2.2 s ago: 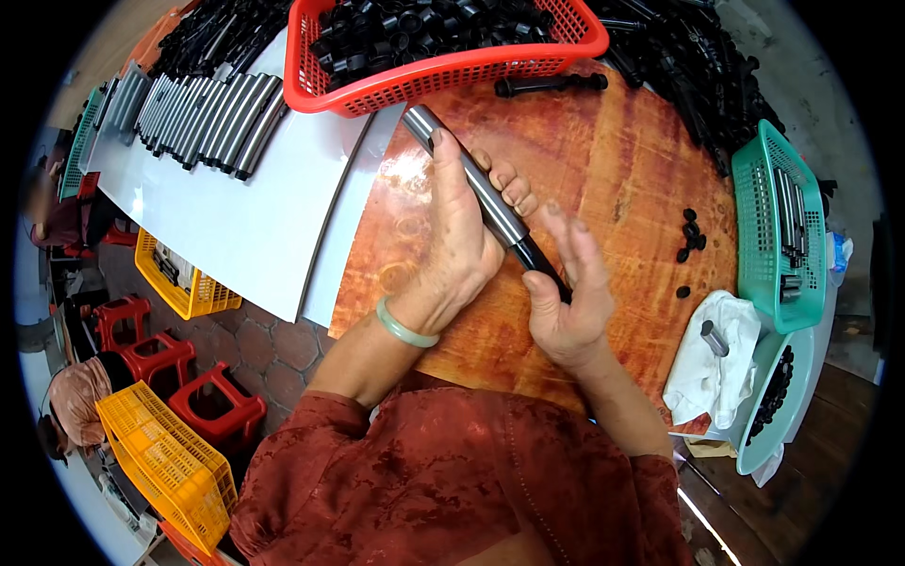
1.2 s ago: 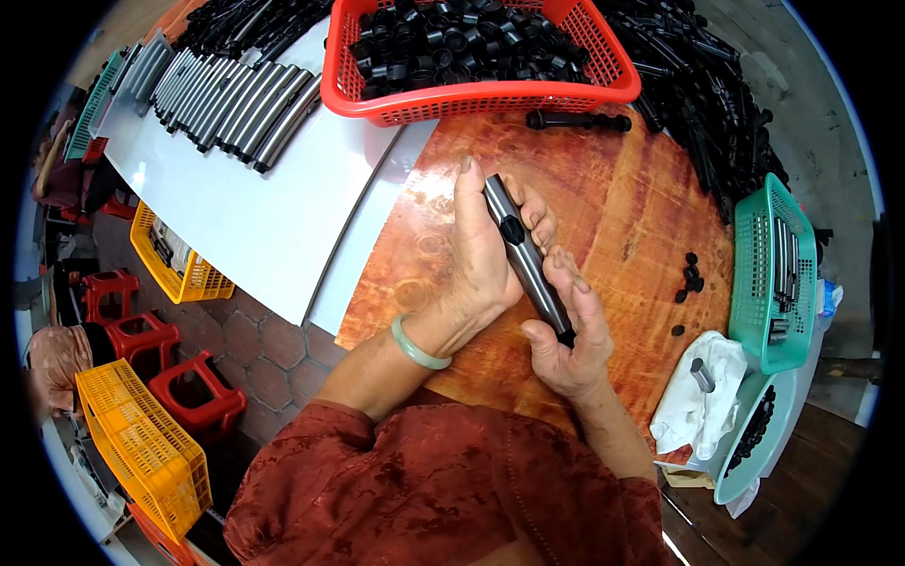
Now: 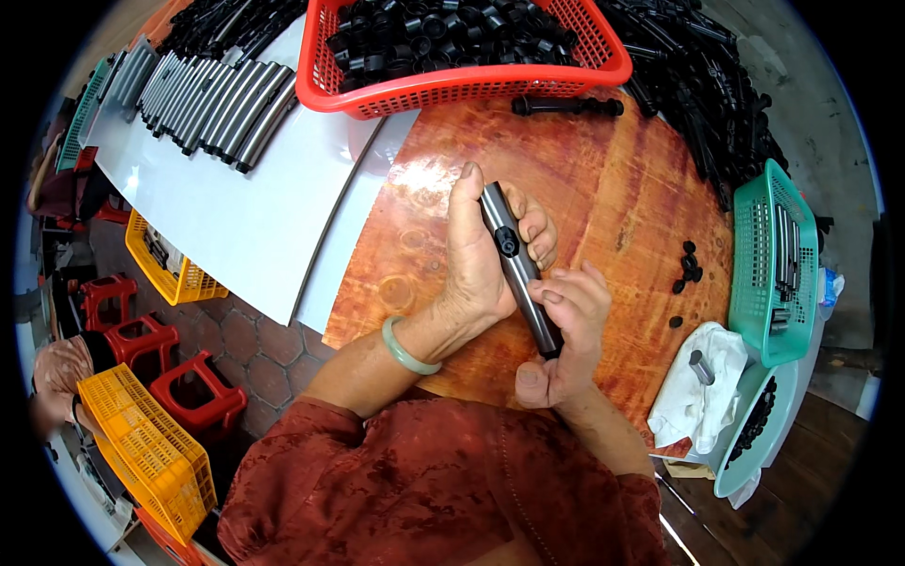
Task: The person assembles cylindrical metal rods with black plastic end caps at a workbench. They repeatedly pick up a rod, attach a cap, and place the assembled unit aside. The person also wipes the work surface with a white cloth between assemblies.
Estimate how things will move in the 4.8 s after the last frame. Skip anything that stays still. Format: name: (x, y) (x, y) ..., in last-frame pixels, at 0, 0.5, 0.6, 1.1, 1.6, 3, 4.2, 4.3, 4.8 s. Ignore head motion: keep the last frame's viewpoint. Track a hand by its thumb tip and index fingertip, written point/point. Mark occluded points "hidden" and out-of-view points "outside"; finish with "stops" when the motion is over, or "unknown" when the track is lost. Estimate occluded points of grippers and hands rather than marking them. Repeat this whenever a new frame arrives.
silver metal tube with side hole: (519, 267) (521, 261) (522, 260) (524, 251) (544, 219) (549, 244) (566, 256) (566, 259) (575, 264)
long black plastic insert: (552, 352) hidden hidden hidden hidden (539, 329) (544, 335) (541, 336) hidden
left hand: (463, 163)/(510, 214) (463, 166)/(508, 214) (465, 166)/(511, 214) (468, 162)/(513, 210) (511, 184)/(551, 191) (534, 200)/(571, 198) (566, 232)/(582, 210) (571, 237)/(581, 204) (584, 257)/(594, 218)
right hand: (519, 367)/(549, 293) (528, 344)/(566, 274) (534, 334)/(566, 269) (536, 296)/(564, 252) (549, 269)/(569, 237) (686, 246)/(682, 232) (607, 256)/(617, 221) (597, 255)/(606, 226) (605, 266)/(607, 250)

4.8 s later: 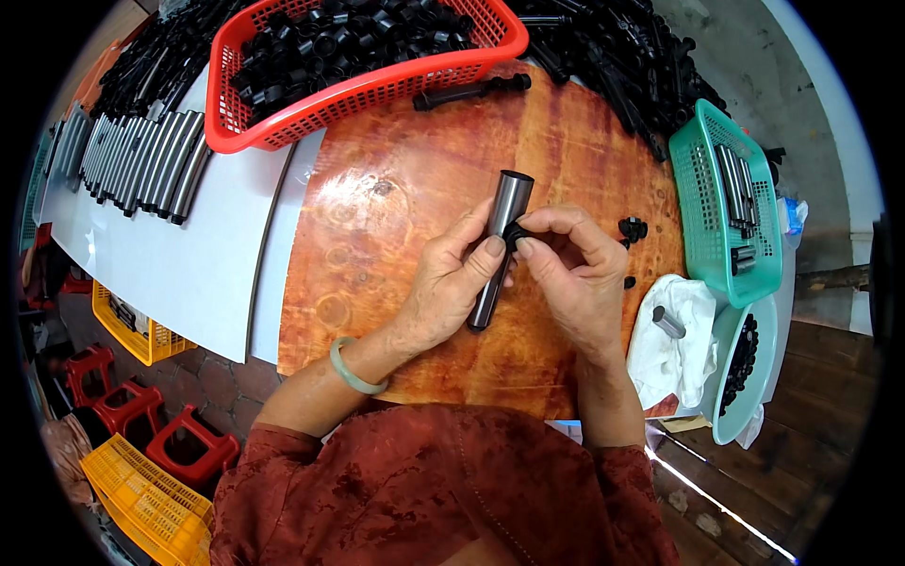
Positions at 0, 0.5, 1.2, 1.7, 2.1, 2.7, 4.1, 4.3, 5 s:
silver metal tube with side hole: (498, 248) (508, 256) (497, 270) (488, 267) (494, 257) (505, 245) (521, 234) (488, 239) (478, 239)
small black oval button: (515, 235) (520, 244) (508, 241) (491, 233) hidden hidden hidden hidden hidden
left hand: (503, 239)/(511, 198) (519, 255)/(523, 212) (507, 239)/(524, 227) (491, 225)/(515, 231) (502, 238)/(511, 204) (508, 255)/(502, 188) (544, 276)/(526, 189) (494, 211)/(502, 179) (473, 195)/(492, 205)
right hand: (526, 243)/(524, 227) (537, 251)/(535, 242) (524, 248)/(523, 246) (530, 228)/(534, 214) (503, 236)/(503, 206) (498, 251)/(501, 215) (514, 253)/(520, 205) (524, 192)/(518, 187) (341, 76)/(336, 68)

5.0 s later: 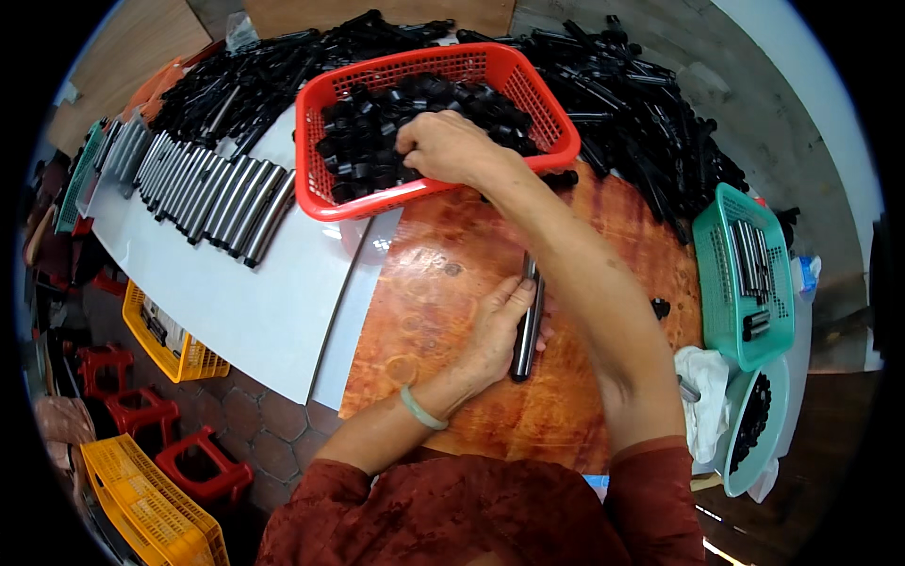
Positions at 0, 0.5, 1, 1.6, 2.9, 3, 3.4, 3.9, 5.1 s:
silver metal tube with side hole: (527, 317) (524, 329) (526, 315) (524, 314) (556, 340) (556, 341) (559, 344) (558, 347) (548, 350)
small black oval button: hidden hidden hidden (521, 298) (549, 356) (550, 357) (554, 361) (551, 363) (543, 362)
round black end cap: hidden hidden (583, 237) (558, 296) (600, 329) (600, 330) (600, 334) (597, 340) (582, 343)
left hand: (526, 280)/(540, 288) (525, 284)/(537, 288) (526, 288)/(539, 281) (540, 303)/(542, 284) (564, 361)/(571, 326) (563, 362)/(572, 327) (563, 365)/(573, 330) (563, 363)/(572, 328) (564, 364)/(570, 337)
right hand: (415, 160)/(408, 150) (432, 125)/(426, 115) (596, 236)/(585, 222) (576, 294)/(562, 279) (599, 346)/(613, 312) (597, 347)/(610, 316) (599, 350)/(606, 322) (581, 360)/(604, 329) (585, 356)/(583, 322)

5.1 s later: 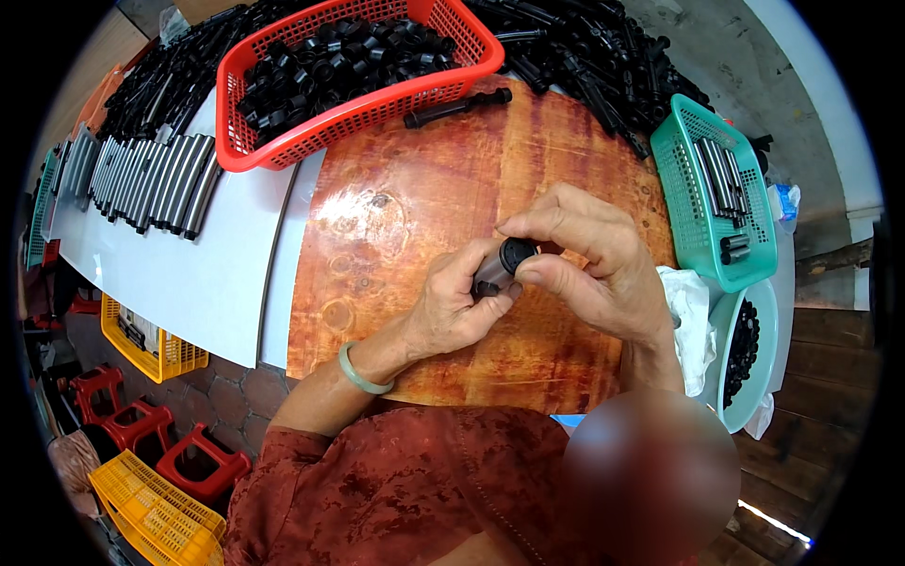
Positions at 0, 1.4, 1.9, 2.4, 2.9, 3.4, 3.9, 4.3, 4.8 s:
silver metal tube with side hole: (491, 275) hidden (514, 296) (509, 289) (486, 281) (491, 263) (471, 242) (465, 235) (464, 249)
small black oval button: (486, 289) hidden (518, 308) (504, 305) (479, 298) hidden hidden hidden hidden
round black end cap: (518, 255) hidden hidden hidden (506, 270) (507, 242) (481, 223) (470, 217) (467, 236)
left hand: (511, 289)/(514, 257) (508, 313)/(521, 279) (528, 298)/(531, 276) (523, 293)/(519, 278) (510, 281)/(500, 281) (515, 288)/(504, 245) (494, 271)/(485, 232) (484, 270)/(474, 228) (491, 271)/(478, 238)
right hand: (523, 270)/(516, 231) (431, 306)/(415, 259) (472, 231)/(463, 173) (491, 180)/(482, 172) (586, 173)/(508, 175) (572, 208)/(532, 202) (558, 221)/(526, 220) (551, 224)/(519, 223) (544, 228)/(515, 225)

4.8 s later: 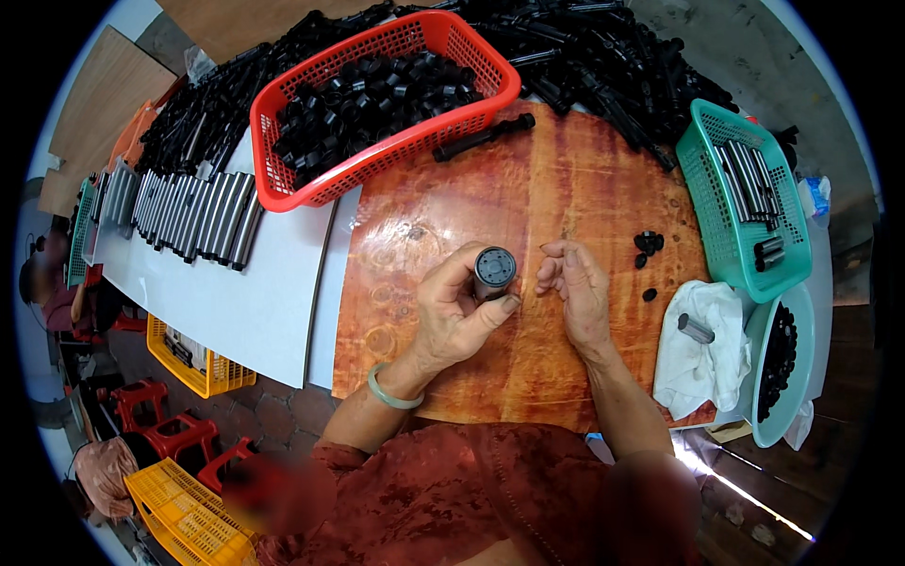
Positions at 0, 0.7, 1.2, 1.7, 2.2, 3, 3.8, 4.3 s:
silver metal tube with side hole: (491, 280) (452, 235) (262, 231) (260, 213) (260, 210) (262, 225) (257, 233) (257, 233)
round black end cap: (495, 266) (450, 201) hidden hidden hidden hidden hidden hidden
left hand: (518, 299)/(507, 267) (476, 258)/(463, 226) (277, 249)/(255, 227) (274, 215)/(262, 208) (278, 218)/(253, 206) (269, 229)/(239, 212) (364, 222)/(349, 191) (477, 244)/(474, 218)
right hand: (572, 252)/(545, 250) (565, 256)/(545, 252) (549, 263)/(539, 253) (549, 263)/(541, 253) (547, 264)/(540, 253) (548, 276)/(544, 260) (712, 207)/(713, 202) (722, 215)/(724, 210)

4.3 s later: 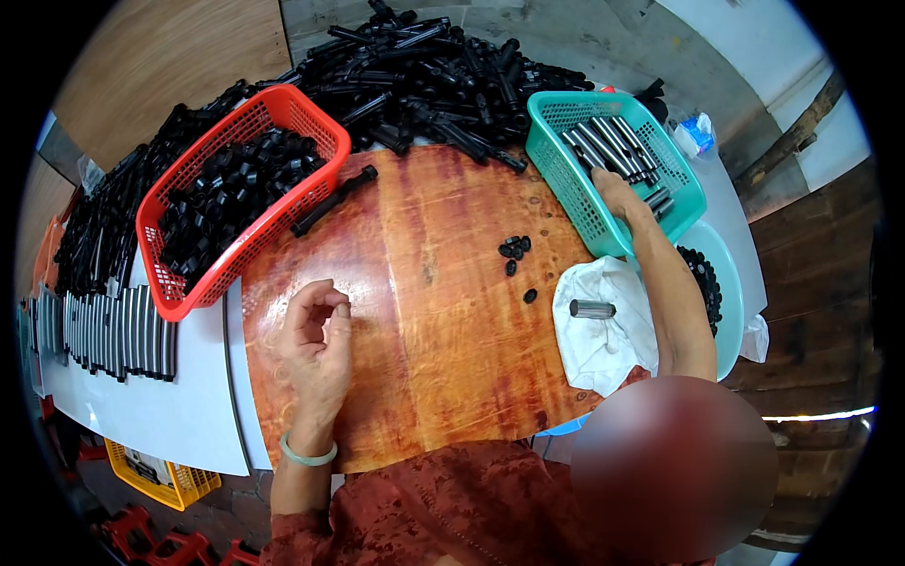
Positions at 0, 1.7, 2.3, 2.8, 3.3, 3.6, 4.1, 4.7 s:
silver metal tube with side hole: (588, 160) (321, 306) (318, 308) (314, 308) (312, 309) (303, 308) (310, 309) (318, 309)
long black plastic insert: (335, 200) (335, 200) (376, 232) (360, 287) (365, 337) (358, 333) (366, 335) (376, 341)
left hand: (341, 308)/(331, 285) (291, 292)/(327, 276) (288, 293)/(324, 278) (322, 297)/(324, 277) (333, 304)/(323, 279) (319, 302)/(312, 279) (330, 304)/(322, 281) (353, 315)/(337, 286)
right hand: (592, 190)/(595, 184) (393, 190)/(392, 182) (359, 216)/(363, 201) (371, 307)/(373, 263) (372, 331)/(363, 314) (379, 328)/(362, 324) (378, 325)/(366, 329) (378, 321)/(369, 336)

